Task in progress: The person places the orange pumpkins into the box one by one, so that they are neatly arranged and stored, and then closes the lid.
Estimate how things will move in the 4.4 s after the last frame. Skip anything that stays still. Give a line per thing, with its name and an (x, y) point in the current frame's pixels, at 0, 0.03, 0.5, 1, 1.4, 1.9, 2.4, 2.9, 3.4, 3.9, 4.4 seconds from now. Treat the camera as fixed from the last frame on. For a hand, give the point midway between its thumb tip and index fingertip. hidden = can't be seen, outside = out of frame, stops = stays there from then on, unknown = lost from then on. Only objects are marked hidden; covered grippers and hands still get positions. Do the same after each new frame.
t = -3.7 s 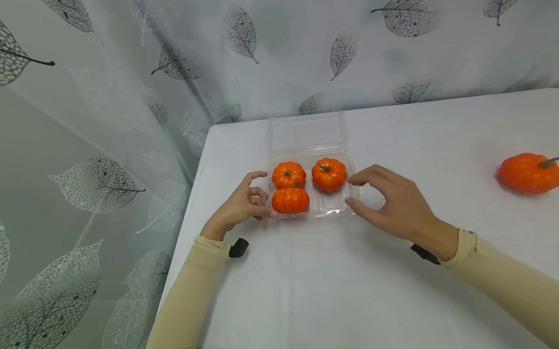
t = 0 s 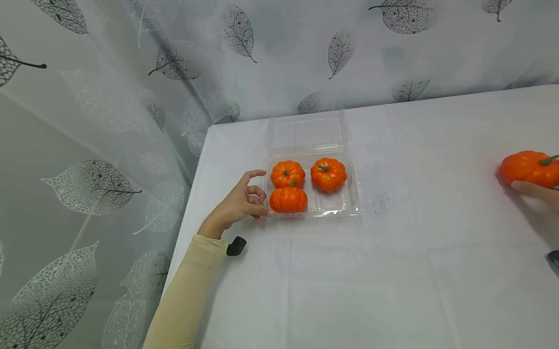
orange toy pumpkin: hidden hidden hidden (472, 173) (439, 177) (400, 191) (369, 196) (352, 188) (340, 192) (336, 195) (336, 194)

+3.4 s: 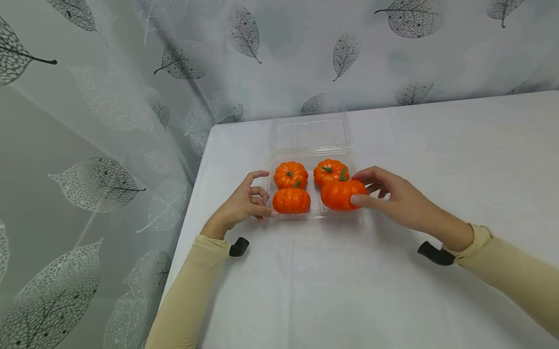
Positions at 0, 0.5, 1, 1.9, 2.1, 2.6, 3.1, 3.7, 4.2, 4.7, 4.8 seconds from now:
orange toy pumpkin: (343, 194) (340, 197) (339, 197) (336, 197) (335, 198) (335, 197) (332, 198) stops
right hand: (355, 188) (350, 194) (349, 194) (347, 197) (347, 199) (347, 199) (342, 200) (345, 200) (349, 200) (351, 197) (352, 196)

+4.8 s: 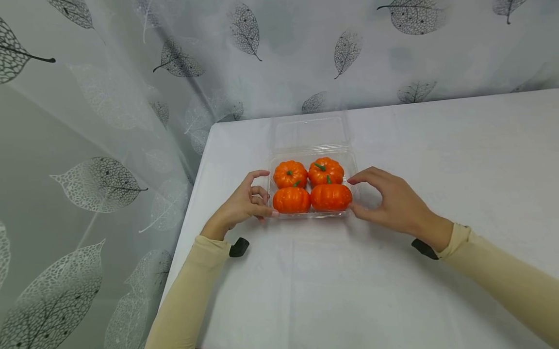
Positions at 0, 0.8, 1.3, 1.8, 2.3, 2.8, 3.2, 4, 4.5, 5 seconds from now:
clear plastic box lid: (309, 130) (309, 130) (309, 130) (309, 130) (309, 130) (309, 130) (309, 129) (309, 112) (311, 106) (311, 127)
left hand: (275, 192) (264, 165) (243, 121) (221, 105) (226, 119) (243, 128) (247, 129) (244, 119) (236, 114) (246, 130)
right hand: (352, 196) (357, 166) (358, 125) (370, 91) (381, 101) (372, 116) (370, 117) (375, 103) (378, 98) (375, 115)

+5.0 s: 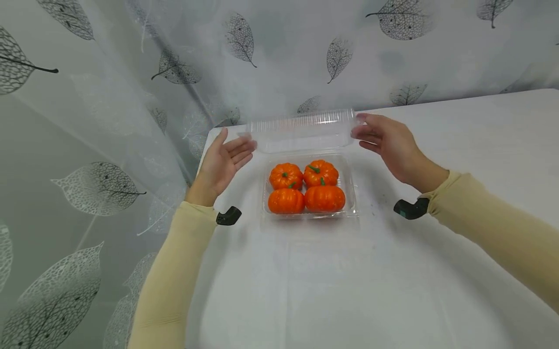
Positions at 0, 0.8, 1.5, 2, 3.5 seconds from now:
clear plastic box lid: (302, 130) (305, 174) (307, 182) stops
left hand: (241, 133) (254, 177) (261, 203) stops
right hand: (364, 118) (361, 172) (361, 210) (360, 216) (359, 217)

